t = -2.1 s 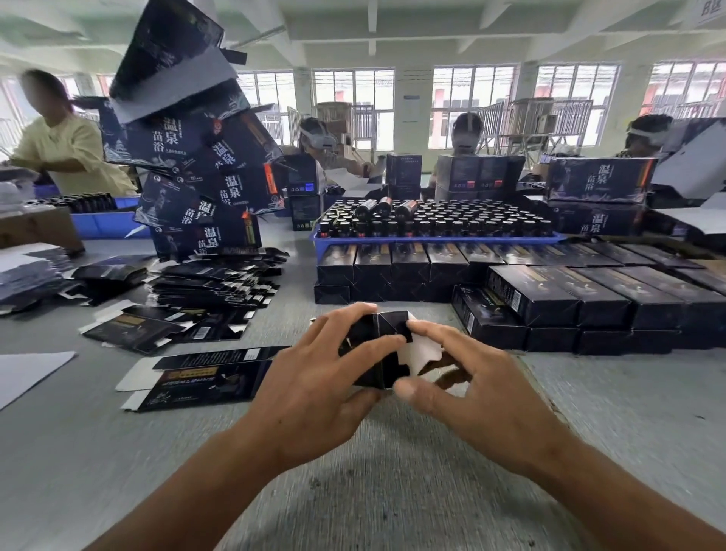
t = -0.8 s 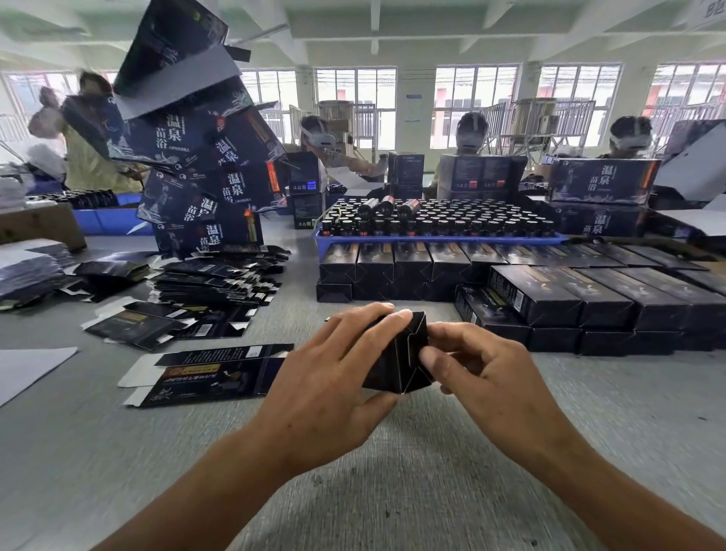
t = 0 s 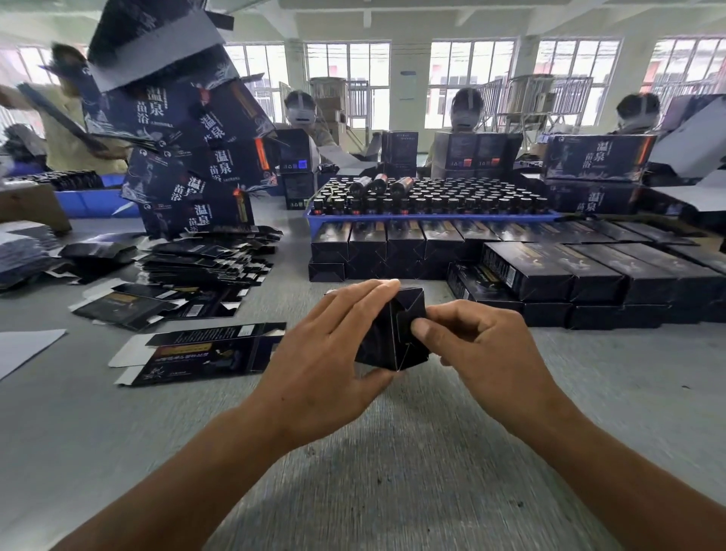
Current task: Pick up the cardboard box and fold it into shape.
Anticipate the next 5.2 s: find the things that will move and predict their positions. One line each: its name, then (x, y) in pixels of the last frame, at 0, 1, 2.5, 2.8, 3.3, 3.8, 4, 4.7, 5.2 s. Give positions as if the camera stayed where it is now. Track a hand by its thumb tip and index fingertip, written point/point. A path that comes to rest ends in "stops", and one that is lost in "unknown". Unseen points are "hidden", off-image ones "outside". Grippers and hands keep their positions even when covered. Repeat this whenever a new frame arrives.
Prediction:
small black printed cardboard box: (388, 329) (392, 332) (397, 343) (396, 342) (395, 343) (396, 345) stops
left hand: (395, 370)/(392, 278) (397, 376)/(393, 284) (387, 325)/(363, 281) (373, 313)/(378, 277) (373, 315)/(364, 250) (373, 301)/(381, 281) (369, 306)/(380, 284) (371, 294)/(368, 289) (369, 304)/(380, 284)
right hand: (417, 325)/(411, 318) (416, 326)/(413, 320) (425, 323)/(432, 283) (422, 318)/(434, 257) (422, 323)/(425, 259) (437, 306)/(423, 286) (437, 307)/(440, 266) (441, 303)/(435, 279) (437, 301)/(427, 289)

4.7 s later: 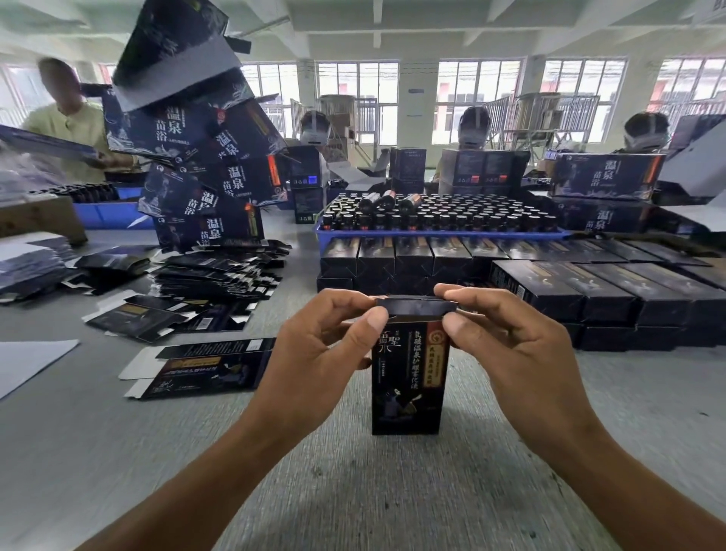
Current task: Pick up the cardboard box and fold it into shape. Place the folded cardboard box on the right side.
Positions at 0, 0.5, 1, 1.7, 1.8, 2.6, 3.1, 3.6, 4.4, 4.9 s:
small black printed cardboard box: (408, 368) (409, 369) (410, 362) (422, 304) (453, 283) (496, 289) stops
small black printed cardboard box: (206, 368) (206, 368) (206, 368) (206, 368) (206, 368) (206, 368) (302, 399) (312, 400) (373, 385) (366, 378)
left hand: (382, 315)/(378, 308) (379, 324)/(390, 303) (399, 356)/(394, 302) (385, 346)/(353, 289) (403, 378)/(391, 317) (331, 361)/(332, 302) (354, 427)/(330, 376) (352, 441)/(343, 349) (422, 401)/(416, 383) (414, 434)/(390, 312)
right hand: (451, 324)/(445, 300) (447, 322)/(436, 309) (440, 328)/(435, 296) (428, 353)/(436, 313) (451, 323)/(462, 292) (417, 387)/(422, 371) (423, 389)/(426, 382) (424, 386)/(427, 374) (432, 353)/(430, 347) (437, 331)/(433, 324)

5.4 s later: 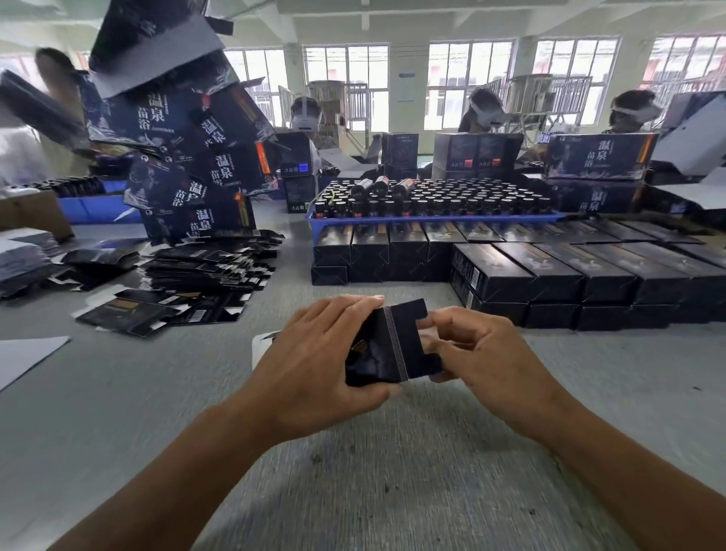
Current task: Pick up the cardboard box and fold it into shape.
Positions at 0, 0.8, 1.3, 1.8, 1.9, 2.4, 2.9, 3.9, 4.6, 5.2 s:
small black printed cardboard box: (365, 349) (372, 333) (372, 330) (369, 326) (371, 325) (371, 323) (377, 326) (391, 333) stops
left hand: (398, 392)/(383, 299) (384, 375)/(395, 314) (385, 374)/(396, 323) (371, 372)/(388, 312) (374, 368)/(390, 311) (373, 362)/(392, 307) (381, 366)/(401, 314) (404, 378)/(396, 287) (408, 378)/(398, 284) (408, 381)/(414, 284)
right hand: (417, 339)/(406, 327) (423, 329)/(417, 281) (428, 333)/(408, 303) (394, 382)/(395, 298) (409, 366)/(399, 296) (407, 366)/(404, 354) (401, 358)/(412, 292) (415, 332)/(414, 324) (419, 329)/(420, 325) (409, 343)/(413, 295)

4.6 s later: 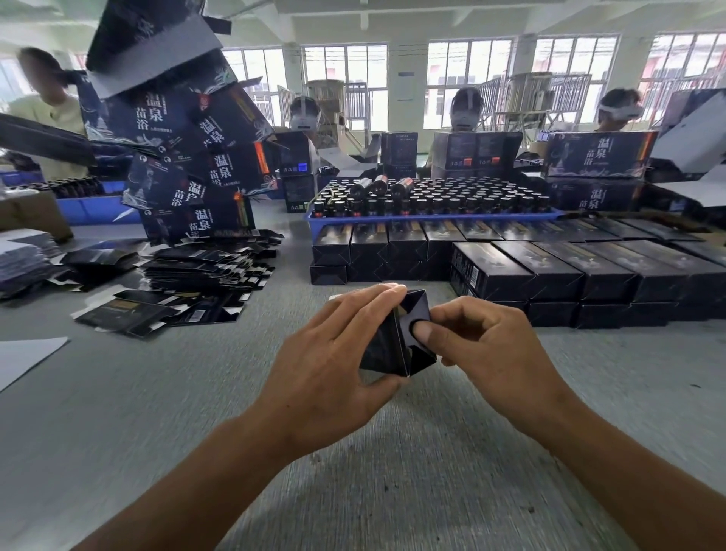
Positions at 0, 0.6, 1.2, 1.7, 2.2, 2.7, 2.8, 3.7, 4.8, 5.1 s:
small black printed cardboard box: (390, 333) (390, 335) (379, 320) (399, 345) (400, 346) (401, 349) (401, 349) (404, 351) (396, 335) (378, 337)
left hand: (407, 377)/(396, 283) (406, 380)/(412, 283) (371, 308)/(369, 288) (386, 324)/(362, 277) (376, 318)/(383, 279) (368, 309)/(380, 288) (369, 309)/(380, 288) (372, 302)/(370, 274) (378, 326)/(364, 263) (356, 319)/(334, 285)
right hand: (417, 327)/(418, 324) (407, 342)/(411, 294) (397, 362)/(406, 328) (422, 331)/(427, 288) (420, 324)/(421, 263) (438, 305)/(425, 285) (438, 305)/(438, 274) (445, 297)/(437, 278) (402, 350)/(426, 271) (371, 409)/(378, 332)

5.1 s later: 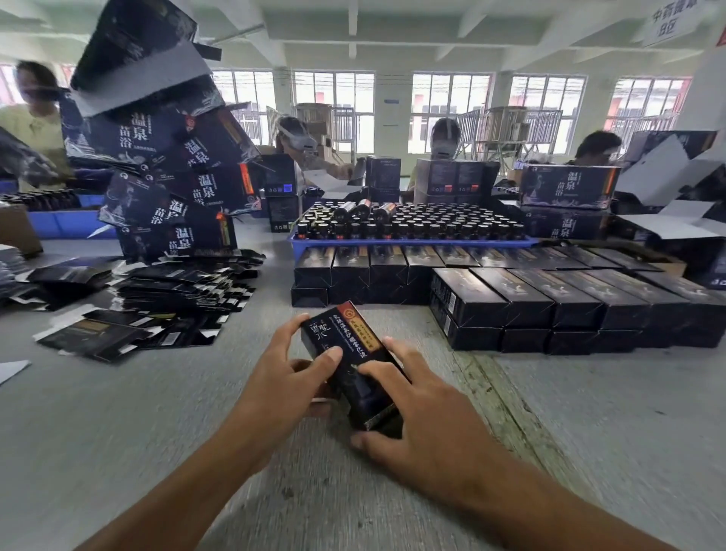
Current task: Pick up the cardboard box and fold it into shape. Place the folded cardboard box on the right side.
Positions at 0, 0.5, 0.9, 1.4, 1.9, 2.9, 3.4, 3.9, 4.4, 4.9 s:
small black printed cardboard box: (355, 364) (423, 335) (421, 320) (421, 311) stops
small black printed cardboard box: (93, 335) (93, 335) (93, 335) hidden hidden (43, 333) (98, 360) (241, 382) stops
left hand: (334, 346)/(312, 311) (328, 357)/(315, 325) (331, 359)/(326, 333) (337, 368)/(336, 350) (339, 373)/(337, 351) (150, 353)/(133, 335) (196, 368)/(187, 366) (315, 412)/(285, 335) (314, 408)/(284, 345) (318, 378)/(294, 375)
right hand: (346, 440)/(355, 360) (418, 356)/(427, 331) (405, 339)/(422, 331) (407, 338)/(422, 314) (405, 342)/(420, 307) (364, 392)/(350, 388) (352, 382)/(351, 386) (376, 365)/(358, 362) (379, 363)/(357, 360) (394, 368)/(381, 365)

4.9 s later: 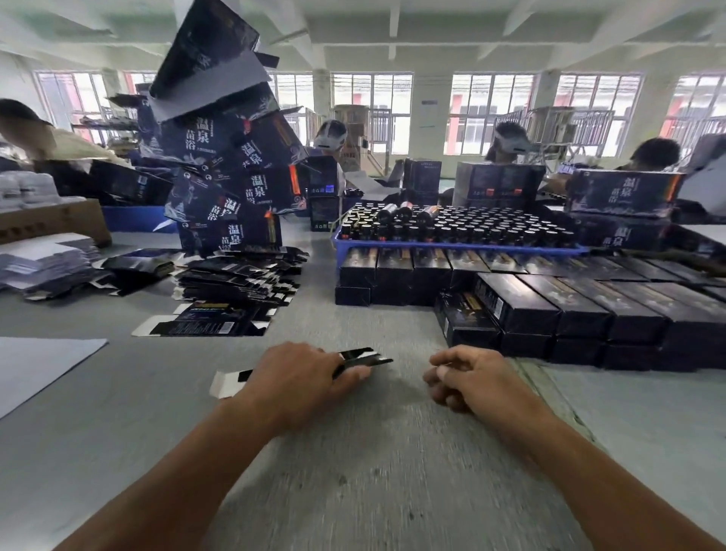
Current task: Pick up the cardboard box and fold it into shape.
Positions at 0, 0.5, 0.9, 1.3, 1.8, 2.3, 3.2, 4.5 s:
small black printed cardboard box: (309, 370) (403, 386) (400, 376) (397, 367) (402, 354) (397, 348) (392, 351) (398, 355)
left hand: (370, 373)/(342, 369) (444, 446)/(430, 353) (413, 432)/(388, 313) (410, 424)/(382, 320) (398, 396)/(412, 325) (378, 398)/(390, 337) (379, 393)/(400, 339) (404, 394)/(399, 301)
right hand: (440, 370)/(427, 365) (438, 362)/(436, 345) (439, 327)/(429, 333) (417, 362)/(407, 344) (425, 352)/(414, 313) (423, 346)/(435, 290) (409, 360)/(408, 326) (416, 346)/(417, 342)

